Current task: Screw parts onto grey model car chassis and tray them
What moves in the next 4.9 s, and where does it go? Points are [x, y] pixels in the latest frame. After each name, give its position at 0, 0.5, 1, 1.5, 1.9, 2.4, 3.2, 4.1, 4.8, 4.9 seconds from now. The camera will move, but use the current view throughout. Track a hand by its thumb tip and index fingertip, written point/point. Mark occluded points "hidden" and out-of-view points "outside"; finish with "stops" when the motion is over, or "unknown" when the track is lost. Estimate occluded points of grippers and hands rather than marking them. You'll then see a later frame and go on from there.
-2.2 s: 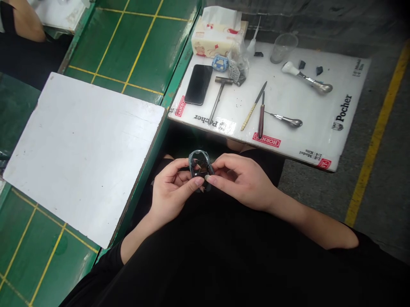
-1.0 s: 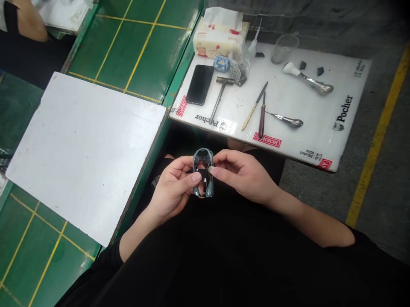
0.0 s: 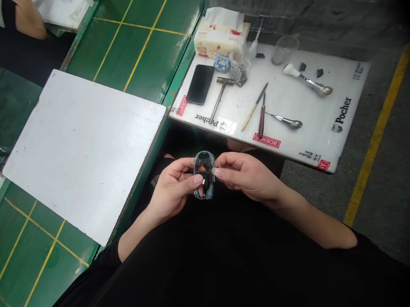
grey model car body: [204, 175] [205, 176] [203, 175] [204, 177] [203, 169] [173, 163] [155, 161] [146, 169] [151, 173] [151, 173]
red-handled hand tool: [263, 115] [263, 115] [263, 115] [263, 115] [263, 115] [263, 115] [241, 102] [189, 161] [185, 172] [184, 173]
left hand: [207, 176]/[202, 165] [207, 176]/[204, 165] [203, 171]/[204, 163] [204, 174]/[205, 165] [205, 178]/[204, 159] [167, 158]/[180, 152] [141, 158]/[158, 156] [129, 171]/[150, 168] [138, 178]/[152, 173] [139, 178]/[151, 171]
right hand: [209, 179]/[217, 175] [209, 180]/[218, 177] [206, 177]/[210, 167] [206, 171]/[210, 169] [192, 166]/[208, 170] [259, 124]/[263, 131] [240, 125]/[245, 110] [196, 166]/[184, 163] [193, 177]/[173, 174] [192, 178]/[172, 174]

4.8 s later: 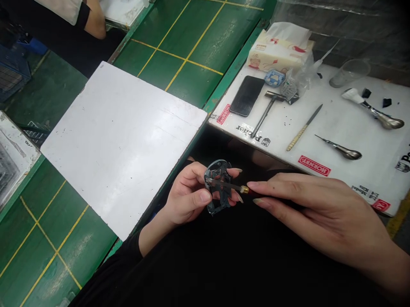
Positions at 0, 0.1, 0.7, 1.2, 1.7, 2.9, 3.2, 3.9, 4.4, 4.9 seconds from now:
left hand: [214, 192]/[210, 184] [215, 192]/[210, 182] [215, 192]/[223, 165] [214, 193]/[223, 166] [213, 191]/[221, 163] [212, 193]/[224, 172] stops

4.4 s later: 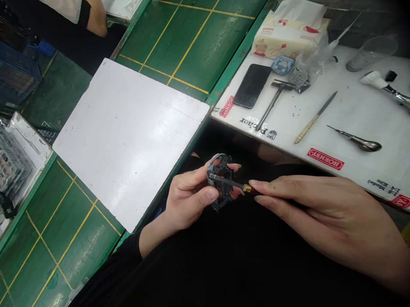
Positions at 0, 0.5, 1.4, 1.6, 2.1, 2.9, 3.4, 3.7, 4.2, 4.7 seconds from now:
grey model car body: [220, 181] [221, 181] [223, 183] [221, 184] [226, 193] [231, 191] [232, 173] [246, 171] [261, 181] [263, 181]
red-handled hand tool: [253, 190] [256, 191] [257, 192] [257, 193] [264, 191] [274, 188] [332, 136] [350, 137] stops
left hand: [215, 191]/[226, 161] [216, 190]/[226, 164] [218, 191]/[229, 164] [217, 190]/[227, 162] [214, 190]/[239, 177] [221, 190]/[240, 170] [245, 175]/[239, 155] [257, 169]/[249, 154] [268, 191]/[259, 163] [264, 187]/[256, 163]
right hand: [262, 195]/[244, 192] [264, 193]/[247, 191] [262, 196]/[248, 193] [265, 197]/[251, 192] [273, 197]/[256, 195] [280, 193]/[266, 184] [320, 147]/[316, 137] [277, 159]/[269, 159] [271, 173]/[267, 181] [282, 170]/[276, 184]

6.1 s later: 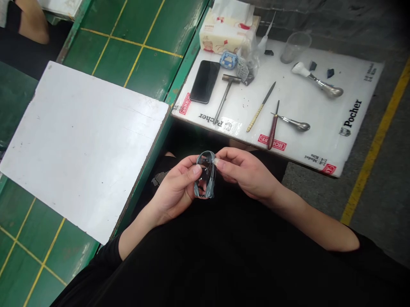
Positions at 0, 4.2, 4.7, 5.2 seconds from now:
grey model car body: [205, 175] [208, 222] [198, 198] [201, 190]
left hand: [206, 166]/[206, 160] [207, 237]/[191, 224] [199, 219]/[191, 182] [198, 185]/[203, 173]
right hand: [208, 167]/[214, 168] [221, 217]/[218, 211] [217, 197]/[211, 179] [207, 191]/[205, 179]

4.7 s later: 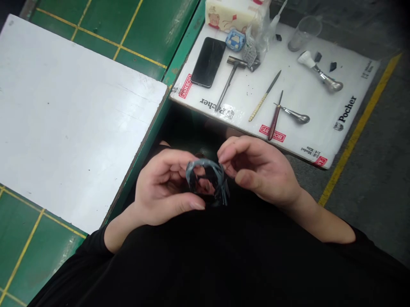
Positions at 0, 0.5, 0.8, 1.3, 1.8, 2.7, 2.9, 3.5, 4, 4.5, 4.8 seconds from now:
grey model car body: [207, 182] [208, 175] [208, 173] [214, 170] [217, 169] [212, 167] [210, 168] [213, 170] [213, 168] [211, 170] [214, 174]
left hand: [208, 206]/[200, 166] [206, 170]/[207, 159] [205, 161]/[208, 158] [217, 175]/[211, 155] [218, 178]/[212, 155] [215, 163]/[209, 152] [213, 157]/[209, 151] [216, 172]/[211, 154] [215, 165]/[209, 153] [213, 161]/[211, 153] [220, 175]/[219, 157]
right hand: [230, 181]/[222, 163] [216, 177]/[212, 165] [212, 173]/[210, 159] [223, 164]/[221, 163] [227, 159]/[229, 170] [216, 167]/[215, 151] [217, 165]/[215, 150] [220, 159]/[226, 170] [223, 165]/[219, 156] [218, 164]/[216, 157] [217, 159]/[224, 168]

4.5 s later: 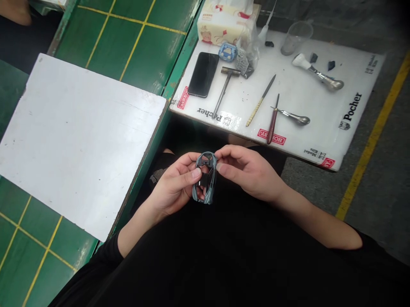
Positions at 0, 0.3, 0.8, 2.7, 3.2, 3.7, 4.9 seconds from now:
grey model car body: [204, 177] [209, 181] [225, 153] hidden hidden hidden hidden
red-handled hand tool: [274, 119] [274, 119] [274, 119] [274, 119] [274, 119] [274, 119] [263, 125]
grey model car body: hidden hidden hidden hidden hidden [192, 153] [177, 178]
left hand: [205, 169]/[206, 160] [214, 182]/[214, 163] [227, 173]/[219, 143] unknown
right hand: [209, 172]/[210, 164] [209, 167]/[220, 175] [258, 141]/[260, 159] unknown

